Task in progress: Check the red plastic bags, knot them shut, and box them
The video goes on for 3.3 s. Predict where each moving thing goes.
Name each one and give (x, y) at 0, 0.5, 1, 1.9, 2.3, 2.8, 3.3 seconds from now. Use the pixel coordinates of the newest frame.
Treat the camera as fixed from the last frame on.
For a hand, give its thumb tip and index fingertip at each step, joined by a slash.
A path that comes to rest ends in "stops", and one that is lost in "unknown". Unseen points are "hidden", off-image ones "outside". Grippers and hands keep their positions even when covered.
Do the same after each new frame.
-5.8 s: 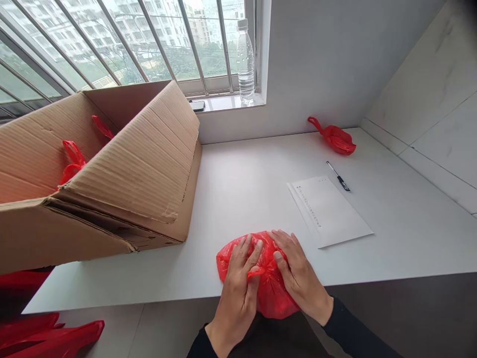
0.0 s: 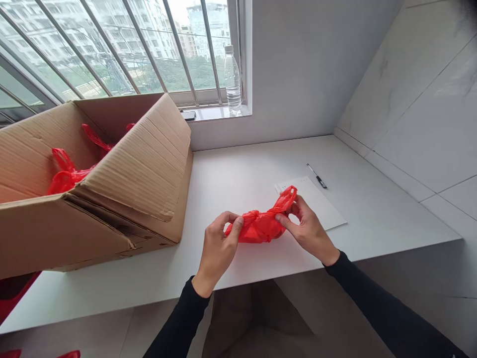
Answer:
red plastic bag: (260, 226) (259, 235) (260, 230) (270, 238) (271, 236) (270, 237) (259, 241)
left hand: (241, 218)/(242, 228) (246, 229)/(250, 219) (226, 219)/(229, 225) (226, 232)/(228, 233) (247, 251)/(239, 223) (235, 262)/(245, 250) (235, 256)/(223, 267)
right hand: (278, 214)/(280, 200) (275, 214)/(276, 217) (301, 207)/(299, 206) (309, 216)/(305, 220) (310, 224)/(312, 230) (310, 281)/(307, 264) (285, 261)/(282, 274)

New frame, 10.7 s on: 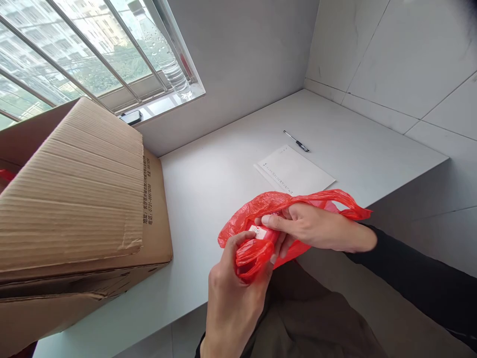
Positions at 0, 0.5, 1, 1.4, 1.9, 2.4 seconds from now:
small red packet with white label: (259, 235) (245, 234) (251, 251) (259, 265) (250, 245) (256, 239)
left hand: (270, 254)/(258, 237) (232, 241)/(233, 244) (238, 236)/(241, 258) (253, 243)/(255, 265) (233, 240)/(237, 261) (221, 239)/(228, 253)
right hand: (261, 226)/(266, 251) (260, 235)/(265, 248) (267, 270)/(288, 272) (261, 244)/(269, 263) (260, 240)/(270, 261) (264, 234)/(274, 252)

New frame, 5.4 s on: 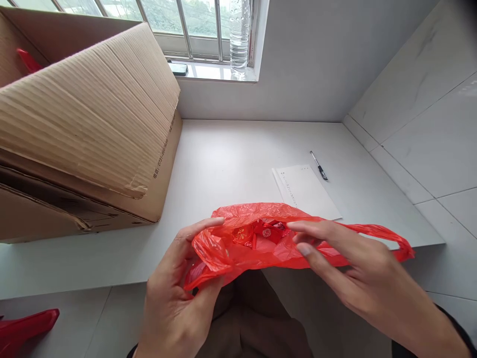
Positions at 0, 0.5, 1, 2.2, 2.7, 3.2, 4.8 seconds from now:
red plastic bag: (265, 239) (269, 231) (290, 246) (278, 256) (259, 239) (260, 248) (242, 227)
left hand: (228, 252)/(223, 229) (216, 260)/(229, 228) (200, 251)/(217, 270) (268, 236)/(273, 245) (275, 264)/(281, 274) (243, 231)/(263, 222) (251, 240)/(252, 221)

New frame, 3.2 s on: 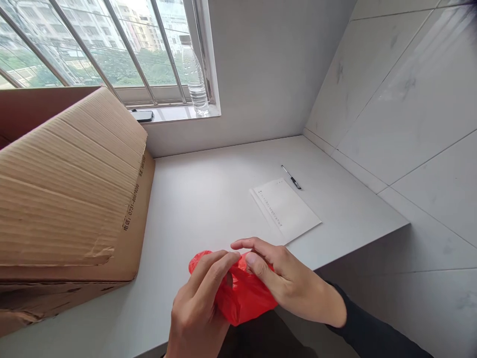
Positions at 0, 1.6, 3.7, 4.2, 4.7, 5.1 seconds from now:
red plastic bag: (242, 290) (233, 260) hidden hidden hidden hidden
large open cardboard box: (66, 199) (66, 199) (66, 199) (66, 199) (66, 199) outside
left hand: (224, 274)/(240, 261) (244, 274)/(242, 252) unknown

